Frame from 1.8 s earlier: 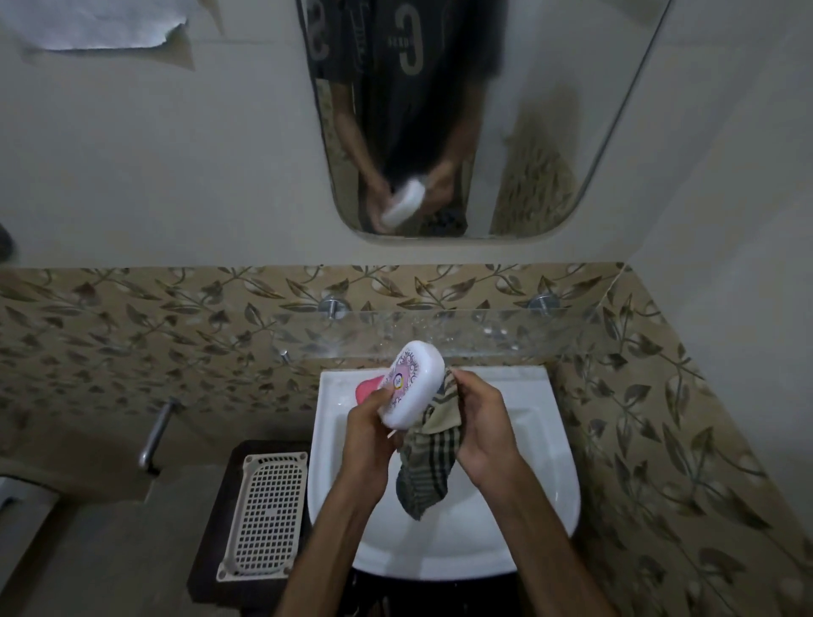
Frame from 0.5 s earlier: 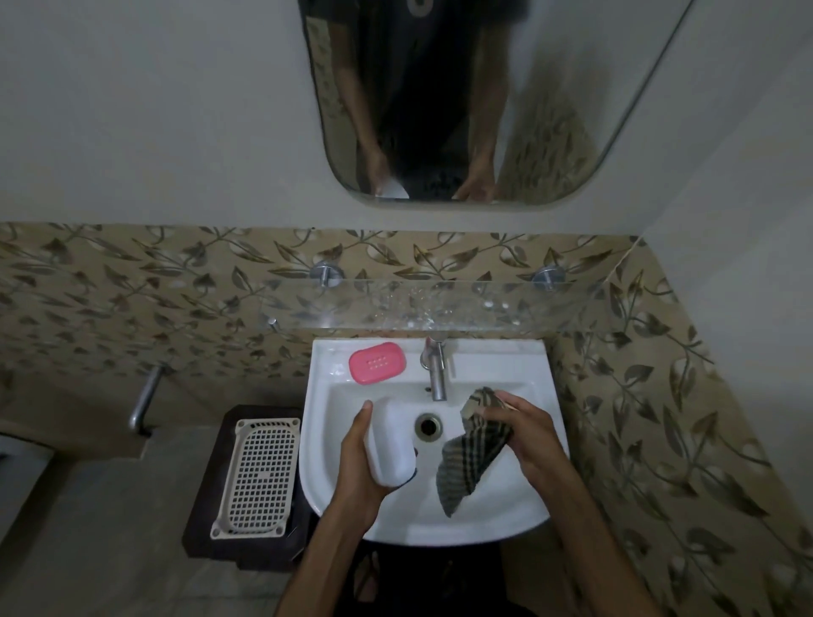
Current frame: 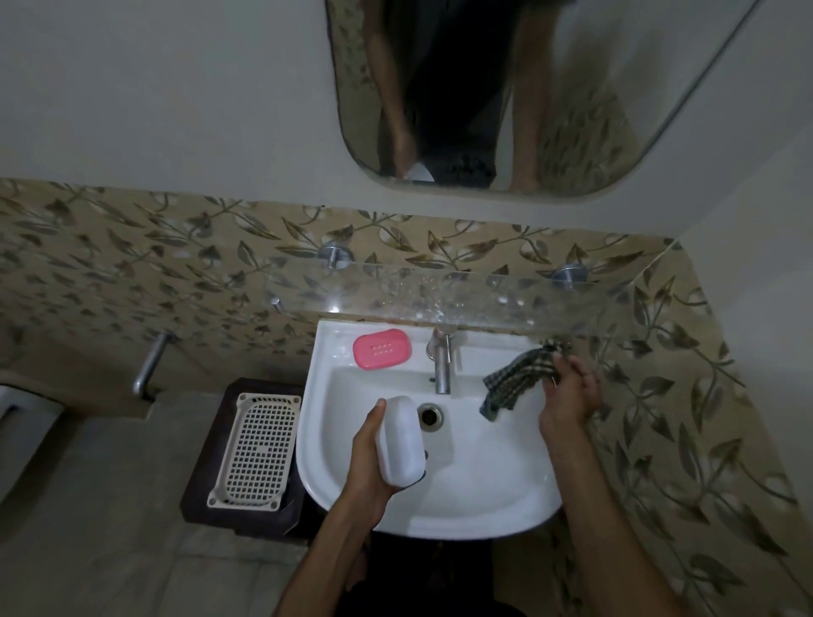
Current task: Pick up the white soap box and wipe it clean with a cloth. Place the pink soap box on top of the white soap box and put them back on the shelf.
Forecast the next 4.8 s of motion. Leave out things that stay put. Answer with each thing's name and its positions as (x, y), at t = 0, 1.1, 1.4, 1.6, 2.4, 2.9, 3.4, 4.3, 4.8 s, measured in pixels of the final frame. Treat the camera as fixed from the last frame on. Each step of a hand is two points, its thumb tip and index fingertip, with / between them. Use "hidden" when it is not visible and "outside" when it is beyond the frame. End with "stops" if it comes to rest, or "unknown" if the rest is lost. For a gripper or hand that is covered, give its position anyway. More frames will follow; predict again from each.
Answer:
white soap box: (401, 441) (324, 439) (314, 446) (313, 445) (336, 415) (360, 408) hidden hidden hidden
pink soap box: (382, 349) (382, 349) (360, 343) (352, 333) (352, 427) (380, 414) (363, 407) (414, 396) (451, 365)
checked cloth rag: (518, 378) (483, 361) stops
left hand: (391, 400)/(407, 415) (298, 418)/(332, 417) (285, 420)/(322, 423) (283, 422)/(318, 423) (325, 394)/(367, 398) (344, 381)/(380, 379) (336, 380)/(387, 381) (397, 380)/(418, 364) (407, 333)/(430, 338)
right hand: (551, 357)/(566, 357) (381, 368)/(363, 332) (384, 360)/(367, 326) (360, 352)/(364, 334) (343, 422)/(380, 377) (360, 413)/(405, 364) (338, 423)/(390, 360) (446, 405)/(441, 389) (494, 364)/(501, 346)

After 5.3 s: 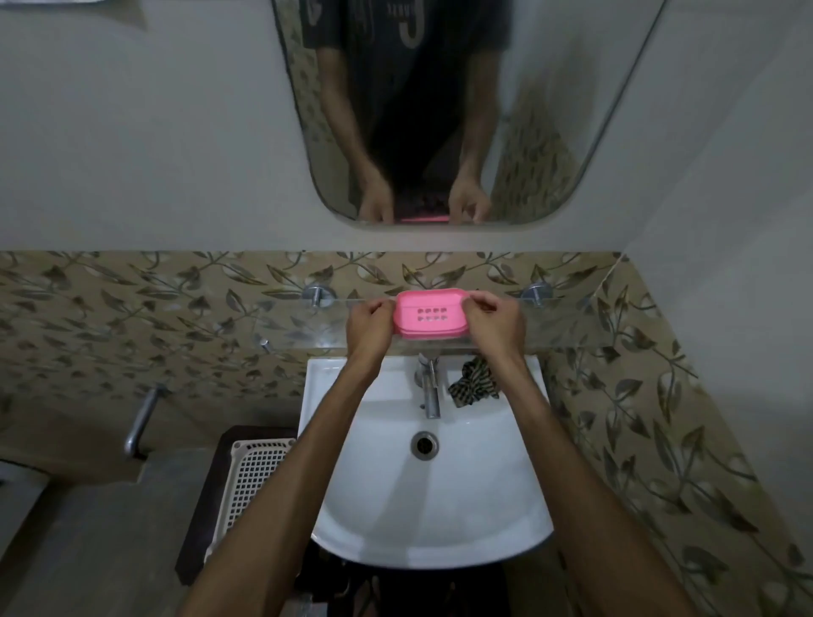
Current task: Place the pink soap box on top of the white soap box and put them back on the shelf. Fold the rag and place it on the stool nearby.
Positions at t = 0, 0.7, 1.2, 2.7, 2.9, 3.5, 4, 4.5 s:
checked cloth rag: (474, 382) (474, 382) hidden (499, 415) (507, 429) (494, 417) (477, 412) (448, 431)
left hand: (388, 307)/(406, 311) (396, 318)/(391, 301) (422, 353)/(404, 313) (518, 464)/(489, 398) (512, 448)/(503, 408) (442, 398)/(449, 417) (416, 388)/(422, 411) (410, 379)/(428, 389)
right hand: (469, 301)/(463, 293) (454, 318)/(469, 293) (441, 348)/(449, 312) (507, 385)/(505, 381) (512, 381)/(517, 385) (514, 381)/(542, 391) (503, 433)/(506, 422) (504, 401)/(488, 396)

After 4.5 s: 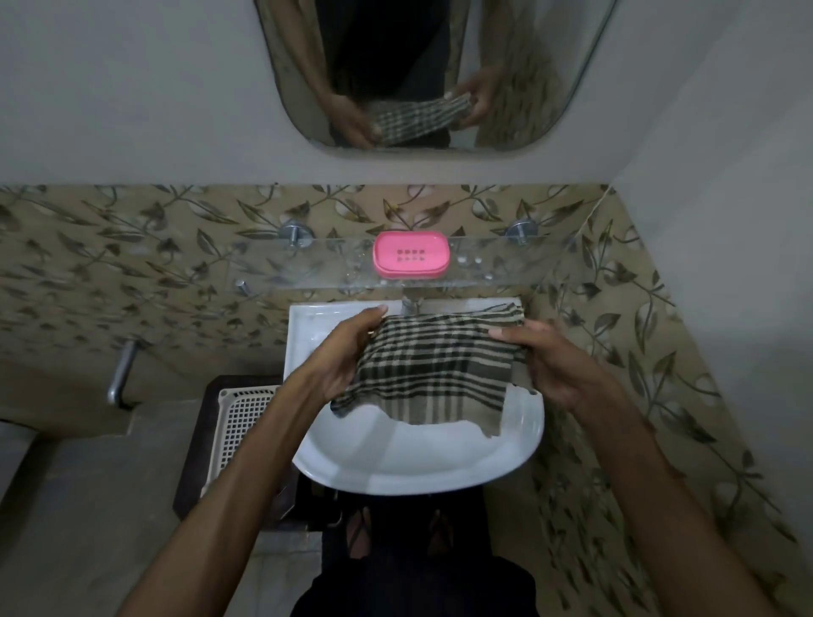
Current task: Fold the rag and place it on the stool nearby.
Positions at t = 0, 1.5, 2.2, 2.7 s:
checked cloth rag: (432, 366) (391, 412) (219, 425) (231, 444)
left hand: (393, 315)/(412, 326) (334, 405)/(336, 413) (206, 467)/(195, 459) (221, 480)/(218, 484)
right hand: (487, 333)/(472, 329) (430, 383)/(434, 392) (236, 384)/(237, 372) (232, 403)/(230, 401)

